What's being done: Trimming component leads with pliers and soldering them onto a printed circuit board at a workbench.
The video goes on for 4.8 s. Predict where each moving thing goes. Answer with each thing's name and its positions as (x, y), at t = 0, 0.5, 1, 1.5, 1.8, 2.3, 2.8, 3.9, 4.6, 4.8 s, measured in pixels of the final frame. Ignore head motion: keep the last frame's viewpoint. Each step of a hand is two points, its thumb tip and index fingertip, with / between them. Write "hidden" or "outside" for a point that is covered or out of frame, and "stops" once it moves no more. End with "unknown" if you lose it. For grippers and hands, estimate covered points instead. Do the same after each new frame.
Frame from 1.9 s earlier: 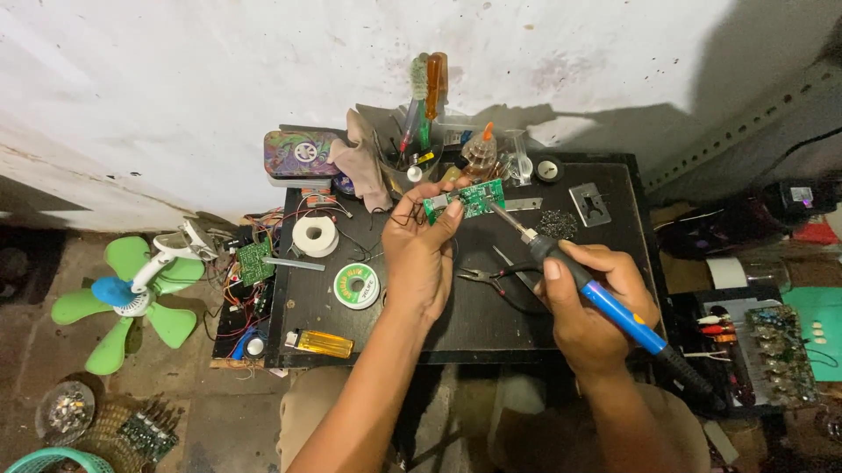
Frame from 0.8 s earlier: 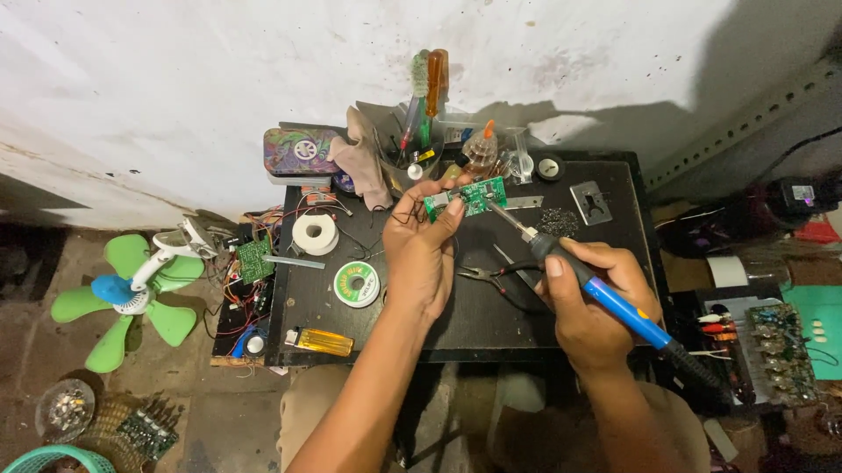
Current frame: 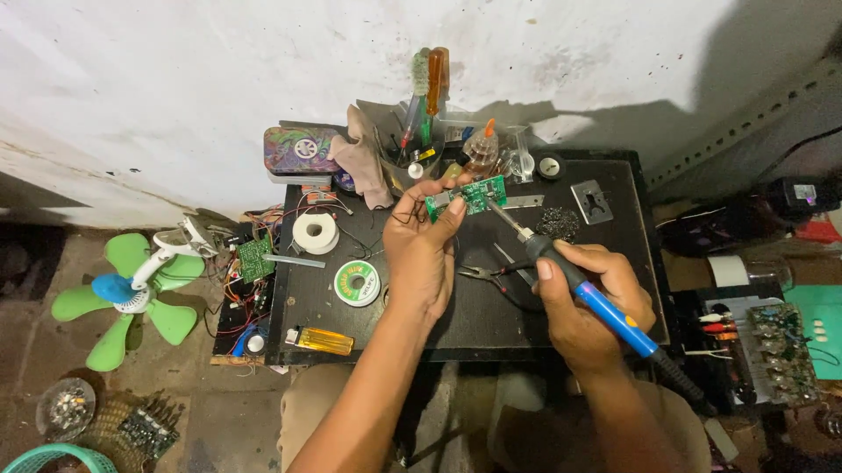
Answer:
green circuit board: (466, 197) (467, 197) (467, 197) (467, 197) (466, 197) (466, 197) (466, 195) (466, 195) (526, 235) (535, 236)
blue soldering iron: (588, 294) (601, 287) (603, 284) (606, 285) (603, 284) (597, 288) (581, 297) (604, 297) (621, 284) (628, 288)
left hand: (463, 198)/(443, 186) (464, 197)/(444, 186) (465, 198)/(445, 186) (463, 199)/(444, 184) (462, 198)/(444, 185) (463, 198)/(444, 184) (469, 198)/(445, 196) (468, 198)/(442, 193) (523, 241)/(490, 227) (532, 245)/(507, 229)
right hand: (549, 255)/(563, 249) (561, 252)/(571, 248) (566, 250)/(574, 244) (565, 252)/(575, 245) (563, 250)/(574, 243) (554, 253)/(568, 247) (538, 257)/(558, 248) (567, 263)/(586, 247) (574, 243)/(596, 224) (583, 244)/(603, 229)

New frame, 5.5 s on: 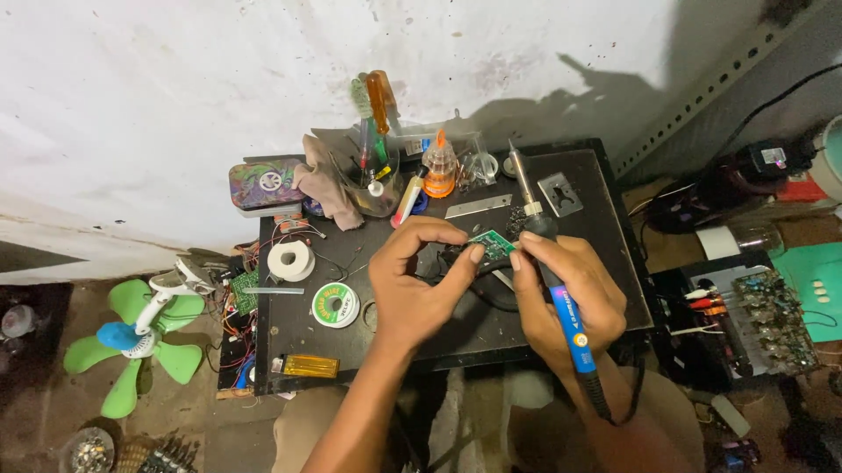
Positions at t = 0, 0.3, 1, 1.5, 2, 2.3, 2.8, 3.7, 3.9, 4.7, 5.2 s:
green circuit board: (482, 250) (483, 250) (487, 249) (489, 260) (493, 274) (493, 273) (472, 268) (441, 234) stops
blue soldering iron: (559, 292) (559, 291) (565, 287) (591, 262) (593, 257) (589, 258) (612, 267) (612, 275) (609, 277) (614, 273) (614, 269)
left hand: (479, 246)/(462, 240) (480, 247)/(464, 240) (485, 247)/(469, 241) (466, 238)/(467, 225) (495, 257)/(499, 230) (493, 252)/(498, 236) (473, 251)/(476, 232) (445, 236)/(448, 214) stops
right hand: (518, 250)/(523, 239) (521, 249)/(525, 238) (525, 245)/(529, 232) (539, 245)/(552, 213) (529, 245)/(548, 208) (527, 245)/(550, 208) (564, 243)/(574, 209) (571, 265)/(559, 233) (566, 263)/(557, 235) (571, 257)/(558, 232) (571, 254)/(558, 232)

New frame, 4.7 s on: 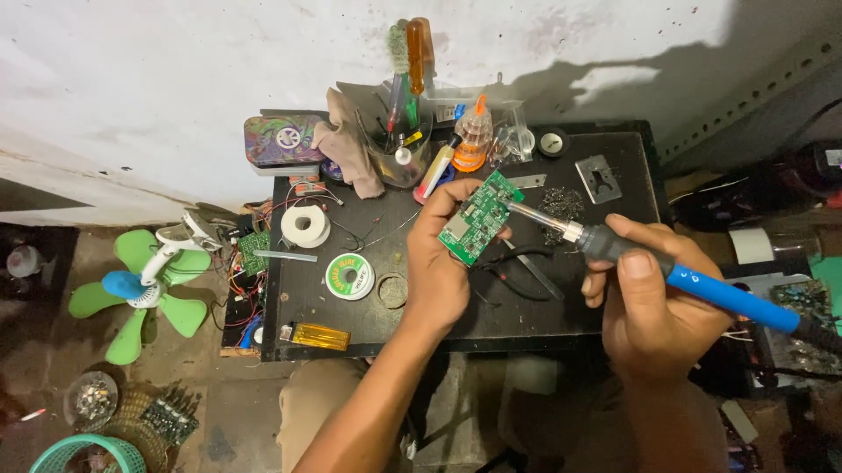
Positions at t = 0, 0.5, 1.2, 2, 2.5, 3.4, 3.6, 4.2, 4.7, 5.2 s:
green circuit board: (480, 217) (480, 217) (480, 219) (479, 218) (479, 217) (476, 216) (470, 213) (473, 231) stops
blue soldering iron: (679, 276) (679, 271) (682, 271) (682, 276) (676, 280) (688, 275) (698, 281) (712, 295) (705, 303) (695, 298)
left hand: (489, 219)/(490, 194) (487, 217)/(489, 194) (490, 217)/(491, 196) (484, 217)/(489, 195) (485, 214)/(489, 195) (476, 213)/(491, 192) (477, 206)/(482, 184) (455, 215)/(458, 207) (469, 223)/(466, 194) (467, 220)/(471, 195)
right hand: (629, 253)/(613, 223) (632, 249)/(614, 223) (635, 252)/(615, 222) (632, 254)/(618, 222) (622, 258)/(613, 224) (637, 253)/(622, 222) (649, 259)/(631, 226) (657, 273)/(637, 238) (648, 283)/(628, 246) (641, 275)/(621, 241)

